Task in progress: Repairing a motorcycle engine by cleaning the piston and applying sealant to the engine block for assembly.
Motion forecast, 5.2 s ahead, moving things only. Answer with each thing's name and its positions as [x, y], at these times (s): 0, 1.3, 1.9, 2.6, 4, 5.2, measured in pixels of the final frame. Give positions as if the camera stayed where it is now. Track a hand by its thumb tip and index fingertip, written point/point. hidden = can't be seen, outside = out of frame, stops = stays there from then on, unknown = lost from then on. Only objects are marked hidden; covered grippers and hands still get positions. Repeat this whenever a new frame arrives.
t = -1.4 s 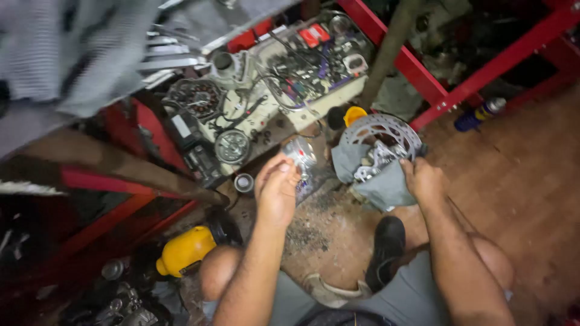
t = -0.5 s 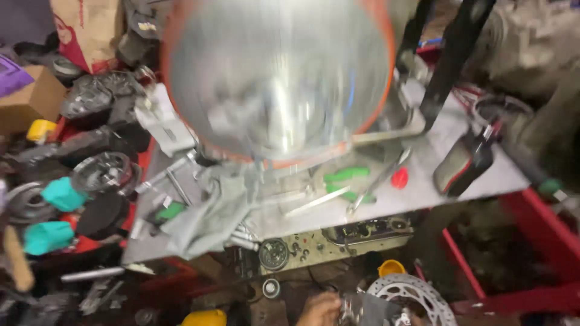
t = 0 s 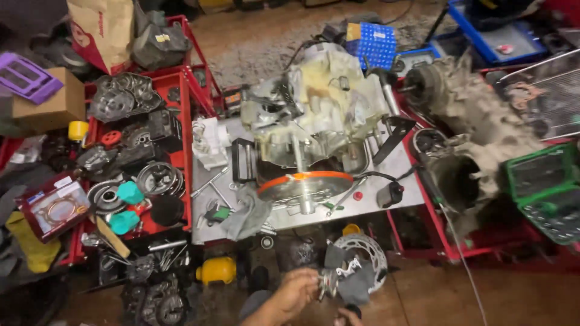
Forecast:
silver piston: [327, 283] [224, 188] [216, 142] [222, 117] [243, 84] [250, 81]
steel piston pin: hidden [242, 209] [224, 157] [229, 129] [252, 103] [258, 105]
left hand: [317, 280]/[317, 276] [210, 218]/[188, 167] [214, 166]/[220, 127] [223, 135]/[231, 102] [247, 100]/[246, 73] [252, 99]/[252, 71]
right hand: [335, 303]/[337, 316] [237, 211]/[246, 214] [219, 162]/[234, 167] [226, 136]/[238, 140] [220, 135]/[252, 112] [228, 134]/[259, 112]

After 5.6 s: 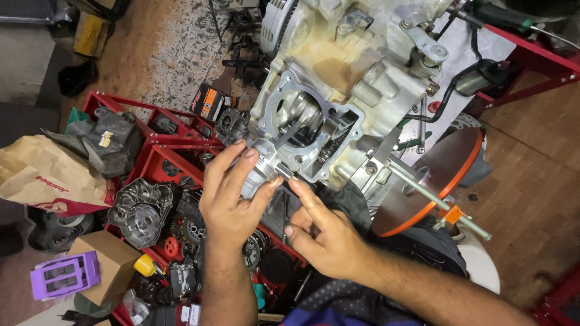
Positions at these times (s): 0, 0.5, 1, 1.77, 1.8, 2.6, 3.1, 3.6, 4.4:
silver piston: [260, 165] [258, 164] [260, 160] [260, 159] [261, 159] [261, 156] [268, 153] [279, 151] [262, 149]
left hand: [276, 177]/[253, 156] [276, 174]/[253, 152] [275, 175]/[256, 146] [274, 174]/[260, 144] [275, 174]/[260, 144] [273, 174]/[261, 140] [273, 173]/[259, 144] [269, 172]/[252, 148] [274, 173]/[253, 150]
right hand: [291, 232]/[294, 178] [292, 232]/[294, 177] [285, 235]/[292, 175] [284, 225]/[285, 174] [282, 224]/[283, 174] [292, 207]/[287, 172] [282, 163]/[277, 124] [289, 161]/[268, 128] [297, 296]/[287, 246]

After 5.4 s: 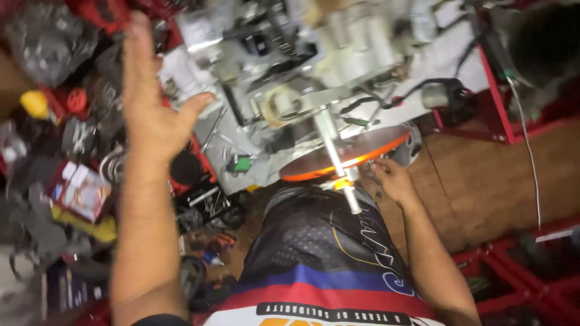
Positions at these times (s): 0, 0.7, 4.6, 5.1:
grey cleaning rag: [265, 167] [247, 171] [247, 149] [247, 149]
red-handled needle-nose pliers: hidden hidden [514, 259] [338, 265]
left hand: [215, 93]/[135, 34] [209, 162]/[229, 161] [232, 130]/[219, 106] [265, 250]/[285, 196]
right hand: [374, 166]/[375, 161] [274, 183]/[272, 166] [502, 247]/[495, 267] [351, 269]/[352, 246]

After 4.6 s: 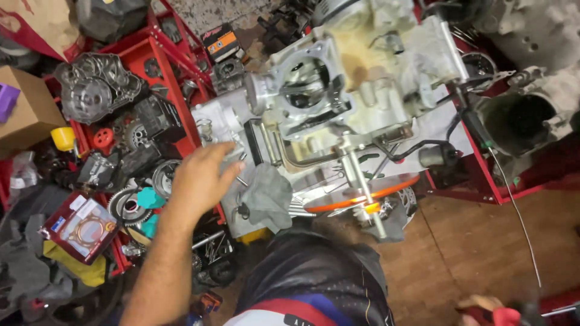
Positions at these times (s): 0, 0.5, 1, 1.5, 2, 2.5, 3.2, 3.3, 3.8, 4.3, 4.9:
silver piston: [258, 92] [258, 92] [258, 92] [255, 110] [250, 115] [253, 118] stops
red-handled needle-nose pliers: [503, 316] [330, 301] [245, 237] [271, 174] [270, 171] [270, 173] [271, 162] [272, 160] [275, 159] [273, 156] [268, 164]
left hand: [242, 165]/[232, 145] [264, 269]/[285, 222] [228, 226]/[238, 220] [261, 127]/[251, 66] [264, 111]/[244, 71] [262, 114]/[244, 75] [260, 114]/[245, 80] [261, 112]/[246, 79] [261, 108]/[247, 76] [259, 105]/[248, 77] [256, 110]/[245, 78]
right hand: [489, 303]/[487, 325] [343, 305]/[343, 282] [293, 246]/[246, 270] [267, 204]/[254, 199] [267, 197]/[252, 201] [269, 199]/[252, 201] [281, 182]/[269, 203] [278, 180]/[267, 197] [290, 176]/[275, 198] [282, 174]/[272, 194] [275, 185]/[255, 200]

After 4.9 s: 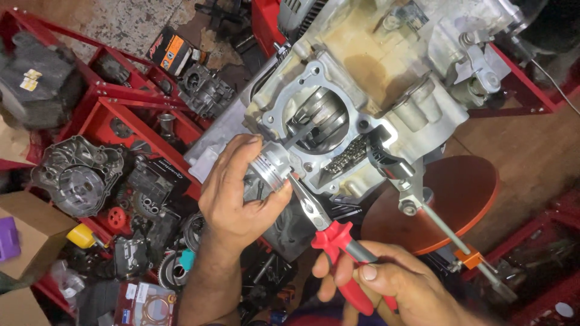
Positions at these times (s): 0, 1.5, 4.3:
red-handled needle-nose pliers: [333, 237] [332, 240] outside
right hand: [363, 274]/[340, 287] [353, 274]/[345, 287] outside

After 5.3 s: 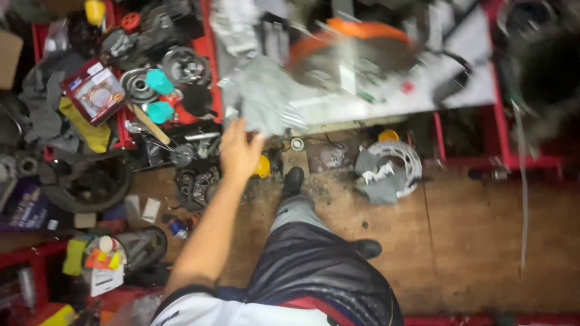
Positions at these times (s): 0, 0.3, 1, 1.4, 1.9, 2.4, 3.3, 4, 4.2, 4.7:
grey cleaning rag: [261, 95] [253, 85] [259, 124] [262, 113] [260, 93] [269, 104] [269, 104] [266, 105] [235, 117] [226, 124]
small wire circlip: hidden hidden hidden hidden hidden [239, 112] [323, 212] [216, 146] [221, 129] hidden
left hand: [262, 138]/[246, 121] [259, 99]/[261, 102] [199, 90]/[203, 92] [185, 79]/[185, 85] [186, 71]/[190, 75] [237, 109]/[239, 108] [312, 207]/[314, 206] [213, 146]/[214, 146] [217, 132]/[218, 131] [210, 117]/[210, 118]

